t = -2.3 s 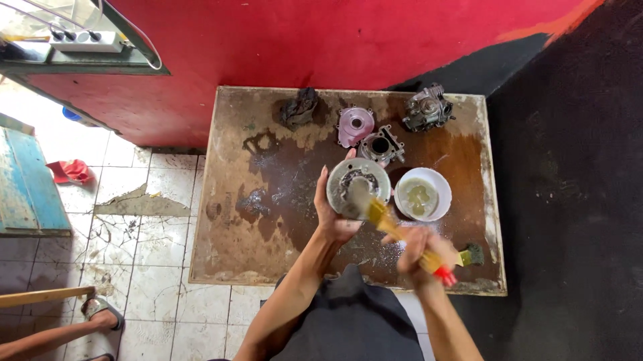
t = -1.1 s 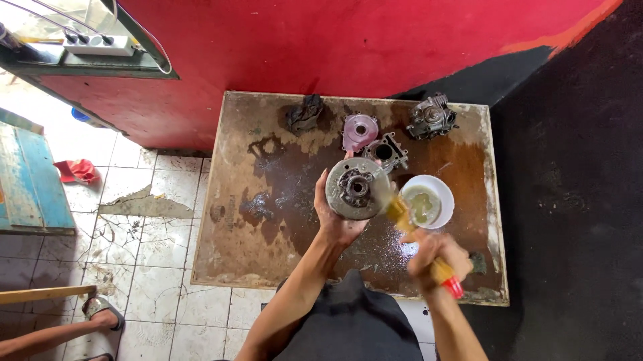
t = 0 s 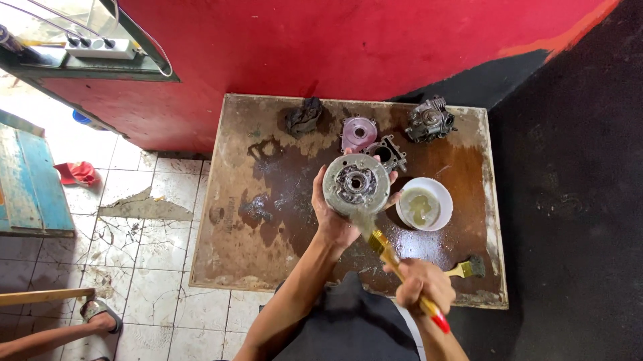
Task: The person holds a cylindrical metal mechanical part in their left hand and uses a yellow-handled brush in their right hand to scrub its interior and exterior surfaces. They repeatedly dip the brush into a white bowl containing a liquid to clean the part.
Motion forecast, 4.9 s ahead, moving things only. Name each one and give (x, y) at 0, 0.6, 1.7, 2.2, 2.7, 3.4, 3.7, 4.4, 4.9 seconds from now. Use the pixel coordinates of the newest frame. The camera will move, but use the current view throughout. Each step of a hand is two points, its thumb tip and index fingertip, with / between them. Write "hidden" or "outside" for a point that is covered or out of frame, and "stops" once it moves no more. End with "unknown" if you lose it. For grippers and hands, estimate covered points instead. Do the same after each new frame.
round metal flywheel: (356, 186) (357, 188) (362, 198) (367, 208) (377, 203) (362, 194) stops
large yellow-handled brush with red tip: (398, 269) (408, 261) (409, 254) (414, 235) (389, 231) (420, 234) (429, 235) (426, 223) (430, 209)
left hand: (323, 168)/(354, 150) (324, 167)/(358, 145) (329, 177)/(362, 167) (336, 182)/(379, 174) (331, 180)/(376, 178) (326, 171)/(360, 152) (324, 171)/(355, 150) stops
right hand: (416, 275)/(410, 281) (420, 263)/(415, 277) (422, 247)/(411, 259) (431, 227)/(420, 241) (399, 220)/(397, 232) (445, 230)/(428, 238) (457, 231)/(437, 238) (431, 222)/(430, 222) (437, 208)/(434, 214)

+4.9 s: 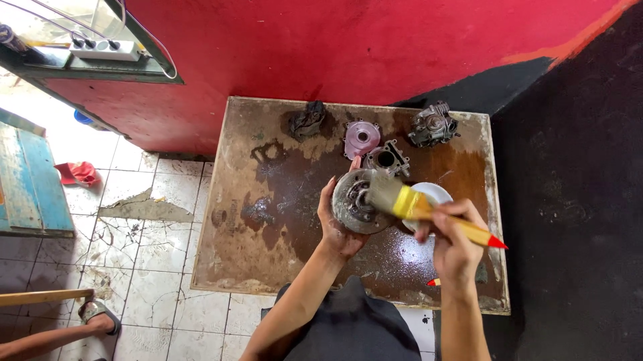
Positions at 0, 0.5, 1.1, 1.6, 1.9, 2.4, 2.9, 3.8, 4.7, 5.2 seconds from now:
round metal flywheel: (363, 201) (358, 201) (367, 212) (362, 208) (364, 206) (364, 206) (370, 211) (370, 193) (360, 186) (365, 186)
large yellow-handled brush with red tip: (435, 216) (447, 228) (428, 250) (414, 255) (405, 260) (413, 244) (413, 222) (413, 253) (431, 263) (410, 285)
left hand: (331, 179)/(361, 160) (325, 180)/(354, 160) (340, 186)/(366, 167) (334, 183)/(363, 165) (333, 182)/(363, 163) (333, 180)/(362, 160) (342, 187)/(380, 187) (340, 170)/(381, 167) (324, 167)/(358, 152) (332, 162)/(371, 143)
right hand: (442, 215)/(439, 221) (458, 221)/(453, 230) (447, 238)/(439, 258) (427, 248)/(420, 259) (412, 251)/(411, 267) (420, 237)/(416, 246) (415, 213)/(409, 219) (424, 244)/(423, 259) (444, 257)/(435, 265) (408, 282)/(420, 294)

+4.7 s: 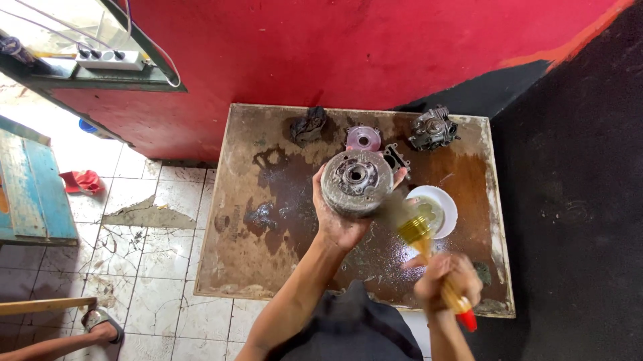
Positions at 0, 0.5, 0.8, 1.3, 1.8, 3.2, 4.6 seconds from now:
round metal flywheel: (357, 185) (361, 185) (359, 180) (360, 189) (374, 197) (354, 200) (351, 208)
large yellow-handled brush with red tip: (430, 260) (408, 282) (415, 266) (417, 232) (379, 242) (411, 231) (427, 250)
left hand: (321, 166)/(355, 151) (328, 162)/(366, 141) (323, 158)/(364, 138) (328, 166)/(364, 149) (344, 173)/(382, 158) (319, 173)/(363, 163) (335, 186)/(354, 181)
right hand: (443, 253)/(433, 262) (406, 279)/(419, 291) (424, 265)/(420, 269) (421, 223)/(407, 235) (376, 244)/(381, 246) (421, 229)/(420, 241) (440, 238)/(443, 250)

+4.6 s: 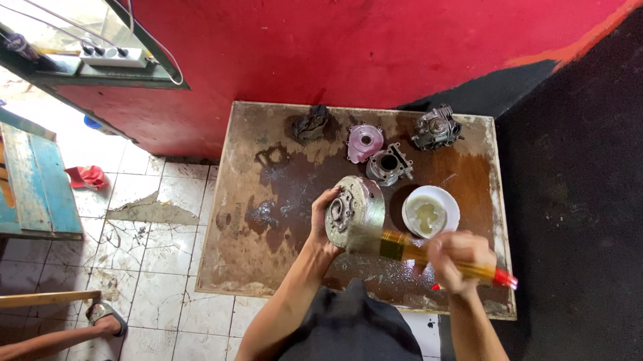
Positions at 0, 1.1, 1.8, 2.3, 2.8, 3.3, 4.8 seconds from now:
round metal flywheel: (354, 212) (348, 208) (347, 202) (350, 199) (364, 203) (364, 217) (361, 204)
large yellow-handled brush with red tip: (430, 256) (444, 257) (422, 266) (423, 267) (393, 258) (411, 240) (435, 247)
left hand: (338, 189)/(357, 184) (327, 188)/(361, 173) (326, 190)/(356, 167) (316, 182)/(353, 154) (332, 184)/(359, 164) (337, 193)/(369, 182) (330, 184)/(362, 169)
right hand: (442, 244)/(446, 256) (462, 257)/(447, 253) (433, 265)/(437, 272) (437, 267)/(431, 273) (392, 253)/(392, 257) (419, 233)/(415, 244) (449, 244)/(440, 255)

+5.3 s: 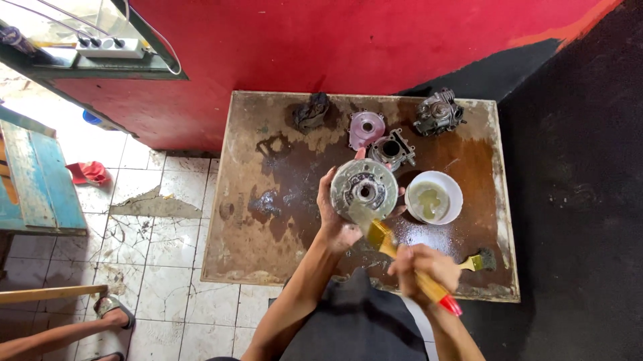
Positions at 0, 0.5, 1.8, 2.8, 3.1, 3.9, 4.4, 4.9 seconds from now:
round metal flywheel: (364, 191) (363, 194) (366, 199) (362, 194) (364, 199) (362, 197) (366, 199) (364, 204)
large yellow-handled brush with red tip: (403, 258) (433, 232) (421, 238) (419, 247) (404, 252) (424, 233) (402, 250) (420, 230)
left hand: (333, 167)/(367, 146) (332, 170)/(365, 153) (340, 171)/(376, 157) (331, 168)/(367, 155) (334, 172)/(369, 161) (335, 170)/(371, 162) (339, 170)/(373, 165) (339, 174)/(373, 170)
right hand: (405, 250)/(409, 266) (449, 227)/(440, 238) (431, 234)/(427, 243) (425, 243)/(426, 257) (412, 248)/(415, 259) (442, 229)/(436, 244) (410, 244)/(416, 259) (432, 223)/(427, 237)

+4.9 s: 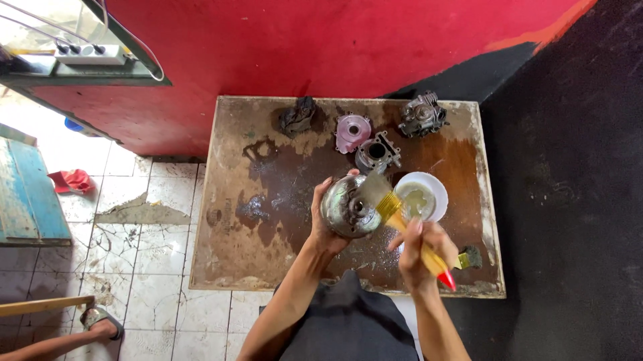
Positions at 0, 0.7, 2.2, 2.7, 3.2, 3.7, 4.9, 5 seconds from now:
round metal flywheel: (352, 207) (347, 204) (352, 202) (355, 199) (356, 193) (361, 191) (365, 190) (369, 185)
large yellow-handled brush with red tip: (407, 231) (391, 238) (416, 229) (431, 209) (453, 217) (429, 207) (399, 234) (402, 225)
left hand: (326, 178)/(359, 173) (323, 175)/(356, 167) (332, 172)/(361, 165) (334, 171)/(366, 165) (335, 166)/(364, 161) (345, 162)/(374, 160) (345, 165)/(374, 157) (342, 168)/(374, 157)
right hand: (419, 224)/(414, 238) (398, 230)/(400, 244) (425, 226)/(421, 241) (438, 200)/(437, 208) (463, 215)/(459, 219) (448, 197)/(442, 208) (416, 209)/(412, 217) (408, 220)/(410, 229)

